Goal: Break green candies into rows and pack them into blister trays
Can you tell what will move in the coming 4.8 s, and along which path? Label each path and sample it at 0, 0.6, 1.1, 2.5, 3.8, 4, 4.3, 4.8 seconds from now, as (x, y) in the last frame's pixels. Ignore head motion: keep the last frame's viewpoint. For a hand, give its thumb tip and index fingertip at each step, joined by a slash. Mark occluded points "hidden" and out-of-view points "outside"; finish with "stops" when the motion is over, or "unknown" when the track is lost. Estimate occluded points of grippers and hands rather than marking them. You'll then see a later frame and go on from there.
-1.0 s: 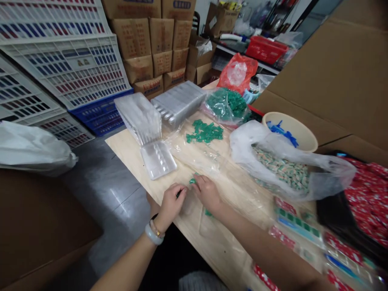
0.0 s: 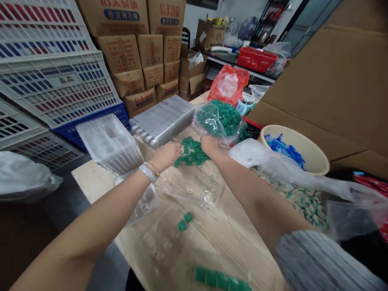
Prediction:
left hand: (183, 148)/(180, 151) (178, 164)/(185, 160) (157, 251)/(162, 250) (169, 283)/(177, 278) (151, 230)/(157, 230) unknown
right hand: (202, 141)/(200, 143) (188, 236)/(181, 232) (175, 250)/(168, 249) (174, 271)/(176, 266) (162, 259)/(155, 249) (182, 211)/(181, 207) (196, 162)/(193, 157) (185, 140)/(183, 141)

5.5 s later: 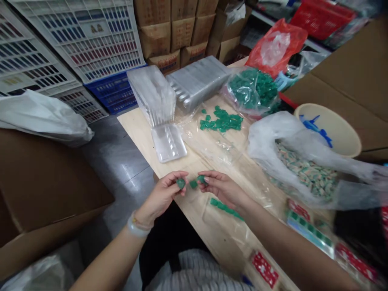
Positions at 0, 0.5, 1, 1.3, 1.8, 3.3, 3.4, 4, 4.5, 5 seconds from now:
square green candy: (201, 179) (200, 187) hidden hidden hidden (196, 183) stops
square green candy: (181, 184) (178, 188) (180, 182) (182, 183) (210, 187) (189, 187) stops
square green candy: hidden hidden hidden hidden hidden hidden hidden (264, 147) (267, 174) hidden
left hand: (185, 183)/(187, 175) (177, 195)/(185, 190) (177, 190)/(182, 182) (178, 188)/(182, 182) (214, 193)/(217, 188) (206, 124)/(206, 121) (207, 121)/(206, 119) (209, 126)/(210, 126) (236, 119)/(233, 115) (232, 109)/(230, 106)
right hand: (205, 181)/(200, 176) (200, 188)/(202, 190) (188, 194)/(185, 190) (188, 194)/(183, 188) (226, 199)/(223, 195) (212, 113)/(208, 111) (209, 114)/(207, 112) (267, 148)/(267, 145) (267, 179)/(264, 174) (257, 178)/(251, 172)

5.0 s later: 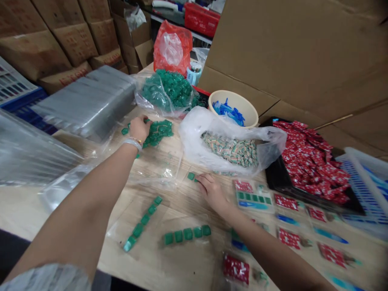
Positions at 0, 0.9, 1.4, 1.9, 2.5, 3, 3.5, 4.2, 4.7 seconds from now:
square green candy: hidden (179, 177) (195, 189) (205, 196) (220, 199) (215, 213) (212, 185) (209, 186) (206, 187)
square green candy: hidden hidden hidden hidden hidden hidden hidden (202, 199) (211, 208)
left hand: (152, 122)/(149, 119) (180, 181)/(184, 166) (190, 191)/(198, 177) (193, 199)/(209, 185) (217, 202)/(223, 201) (216, 212)/(211, 220) (203, 186)/(202, 194) (203, 202)/(206, 188) (207, 208)/(212, 201)
right hand: (199, 183)/(193, 180) (182, 180)/(183, 176) (203, 194)/(201, 193) (213, 197)/(215, 200) (226, 201)/(228, 201) (216, 209)/(213, 205) (210, 189)/(207, 186) (207, 202)/(203, 201) (217, 213)/(215, 216)

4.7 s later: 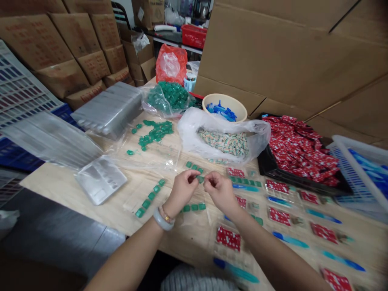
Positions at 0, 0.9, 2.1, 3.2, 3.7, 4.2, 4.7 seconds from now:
square green candy: (201, 179) (212, 175) (217, 170) (217, 173) (211, 171) (198, 172) (178, 154)
left hand: (198, 179)/(202, 175) (210, 180)/(209, 185) (204, 167)/(203, 173) (213, 177)/(212, 181) (211, 170)/(209, 175) (169, 146)/(168, 147) (163, 143)/(163, 144)
right hand: (205, 182)/(204, 184) (216, 179)/(214, 176) (220, 168)/(219, 166) (219, 170)/(218, 169) (214, 174)/(211, 168) (198, 170)/(198, 172) (181, 151)/(184, 153)

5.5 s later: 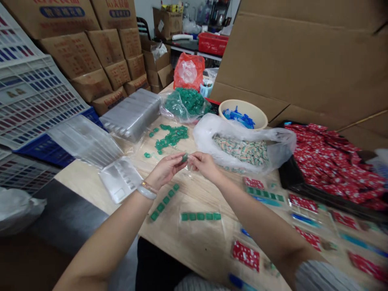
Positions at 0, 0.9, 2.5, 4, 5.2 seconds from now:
square green candy: (185, 158) (219, 178) (223, 181) stops
square green candy: hidden hidden hidden (250, 189) (230, 184)
left hand: (184, 158)/(186, 154) (217, 180)/(222, 176) (180, 126)/(184, 123) (204, 168)/(208, 170) (220, 180)/(219, 181)
right hand: (190, 156)/(190, 160) (226, 183)/(224, 182) (184, 127)/(182, 125) (253, 190)/(253, 187) (230, 187)/(228, 184)

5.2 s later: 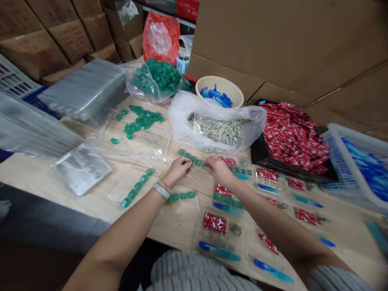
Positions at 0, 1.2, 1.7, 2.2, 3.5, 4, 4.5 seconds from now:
clear blister tray with green candy row: (180, 197) (180, 197) (180, 197) (180, 197) (180, 197) (180, 197) (172, 196)
clear blister tray with green candy row: (193, 159) (190, 157) (188, 150) (234, 160) (265, 180) (269, 181) (269, 181)
square green candy: (187, 155) (187, 155) (205, 154) (234, 153) hidden hidden hidden
square green candy: (193, 159) (191, 160) (211, 162) (242, 166) hidden hidden hidden
square green candy: (198, 162) hidden hidden (247, 179) hidden hidden hidden
square green candy: (204, 165) hidden hidden (260, 195) hidden hidden hidden
left hand: (193, 162)/(193, 163) (133, 146)/(137, 152) (182, 160)/(182, 165) (242, 191)/(237, 181) (270, 172)/(271, 162) (232, 210)/(234, 211) (159, 215)/(159, 209)
right hand: (203, 167)/(202, 165) (186, 163)/(188, 152) (193, 159)/(195, 150) (300, 189)/(271, 180) (298, 186)/(296, 187) (267, 187)/(259, 189) (194, 193)/(193, 185)

